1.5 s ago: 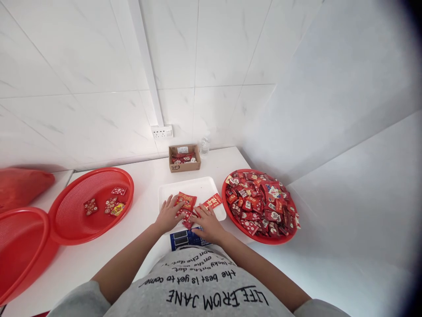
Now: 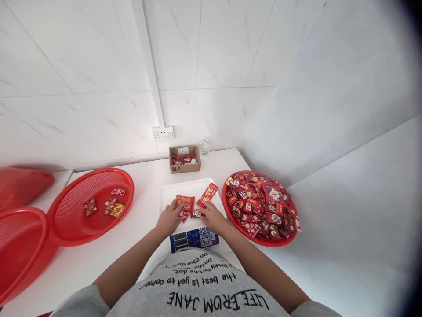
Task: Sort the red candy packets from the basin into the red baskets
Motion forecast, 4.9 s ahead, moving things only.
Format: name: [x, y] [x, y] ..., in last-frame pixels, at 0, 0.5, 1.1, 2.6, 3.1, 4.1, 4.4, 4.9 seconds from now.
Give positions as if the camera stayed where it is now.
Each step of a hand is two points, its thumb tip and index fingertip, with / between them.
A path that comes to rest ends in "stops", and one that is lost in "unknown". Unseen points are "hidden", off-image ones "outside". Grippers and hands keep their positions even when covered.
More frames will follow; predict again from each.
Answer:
long red candy packet: [208, 195] [209, 194] [207, 191] [194, 192] [196, 194] [191, 194] [191, 194] [187, 195]
small red patterned candy packet: [185, 215] [186, 218] [188, 217] [187, 216] [187, 218] [192, 216] [194, 215] [201, 215]
small dark red and white candy packet: [196, 213] [200, 214] [198, 215] [198, 218] [199, 215] [202, 210] [203, 211] [207, 201]
left hand: [181, 216]/[183, 204] [182, 219]/[186, 208] [184, 219]/[186, 203] [185, 216]/[185, 205] [196, 204]/[196, 194] unknown
right hand: [202, 217]/[197, 211] [204, 212]/[197, 207] [200, 212]/[199, 200] [199, 210]/[194, 198] [197, 227]/[191, 219] [201, 213]/[199, 200] [200, 216]/[198, 202] [208, 209]/[203, 201]

